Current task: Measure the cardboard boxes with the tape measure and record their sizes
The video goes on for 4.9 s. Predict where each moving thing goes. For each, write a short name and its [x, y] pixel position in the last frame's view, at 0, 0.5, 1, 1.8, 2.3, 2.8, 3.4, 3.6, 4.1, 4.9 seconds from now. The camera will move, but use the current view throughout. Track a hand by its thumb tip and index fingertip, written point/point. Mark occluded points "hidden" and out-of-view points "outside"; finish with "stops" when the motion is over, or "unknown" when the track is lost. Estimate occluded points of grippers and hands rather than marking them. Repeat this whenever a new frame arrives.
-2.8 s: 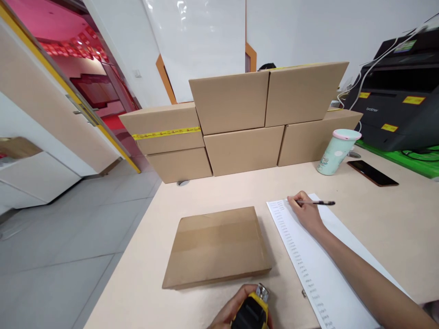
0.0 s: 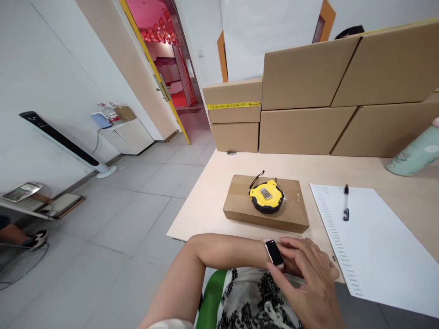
yellow and black tape measure: [267, 196] [267, 196] [267, 196] [252, 220] [215, 193] [215, 180] [214, 180] [212, 183] stops
right hand: [274, 259]/[277, 249] [278, 260]/[281, 251] [311, 243]/[304, 231] [286, 222]/[275, 210] [309, 199]/[308, 195] [303, 199]/[302, 194] [302, 198]/[300, 198] stops

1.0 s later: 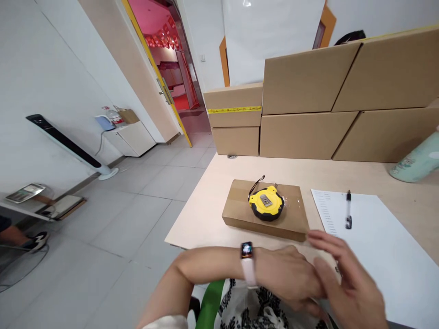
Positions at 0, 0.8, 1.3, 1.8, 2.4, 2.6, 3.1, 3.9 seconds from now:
yellow and black tape measure: [266, 203] [251, 228] [214, 199] [215, 185] [213, 185] [212, 188] stops
right hand: [312, 255]/[305, 241] [286, 232]/[275, 219] [310, 206]/[310, 203] [305, 206]/[304, 201] [304, 205]/[301, 205] stops

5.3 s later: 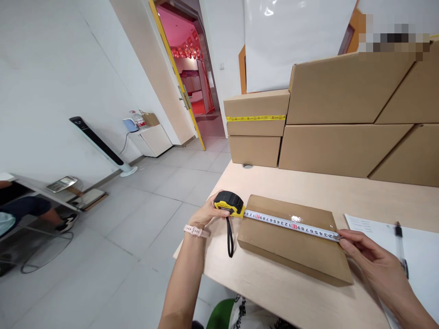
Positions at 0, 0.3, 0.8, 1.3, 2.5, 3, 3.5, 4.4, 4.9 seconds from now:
yellow and black tape measure: [228, 204] [229, 204] [229, 204] [229, 204] [260, 315] outside [300, 291] [296, 303] [300, 307]
right hand: [341, 240]/[337, 235] [340, 241]/[337, 236] [341, 241]/[337, 236] [340, 240]/[337, 235] outside [326, 237]/[305, 228] [289, 201]/[283, 202] [289, 205]/[294, 209] [290, 205]/[294, 208]

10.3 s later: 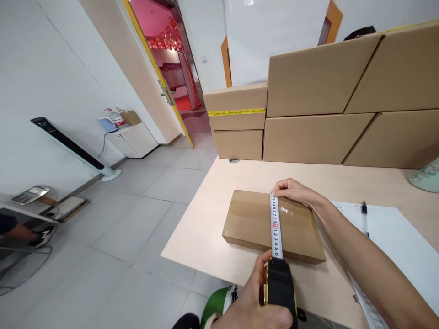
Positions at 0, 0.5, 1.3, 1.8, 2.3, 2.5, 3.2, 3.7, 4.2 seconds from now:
yellow and black tape measure: [280, 290] [277, 290] [205, 244] [190, 212] [194, 275] [239, 288] [271, 296] [276, 273] [282, 273]
small flat cardboard box with shipping label: [273, 227] [273, 227] [270, 225] [267, 209] [274, 209] [273, 209] [276, 213] stops
left hand: outside/[283, 257] [285, 326]/[283, 257] [189, 247]/[197, 225] [165, 223]/[183, 189] [192, 257]/[212, 226] [248, 264]/[257, 247] [268, 272]/[280, 256] [267, 264]/[279, 225] [296, 284]/[287, 235]
right hand: [270, 195]/[274, 198] [270, 194]/[274, 198] [318, 267]/[312, 242] [315, 227]/[318, 202] [305, 218]/[309, 192] [307, 219]/[310, 192] [291, 183]/[277, 185] [291, 180]/[276, 189] [297, 195]/[279, 200]

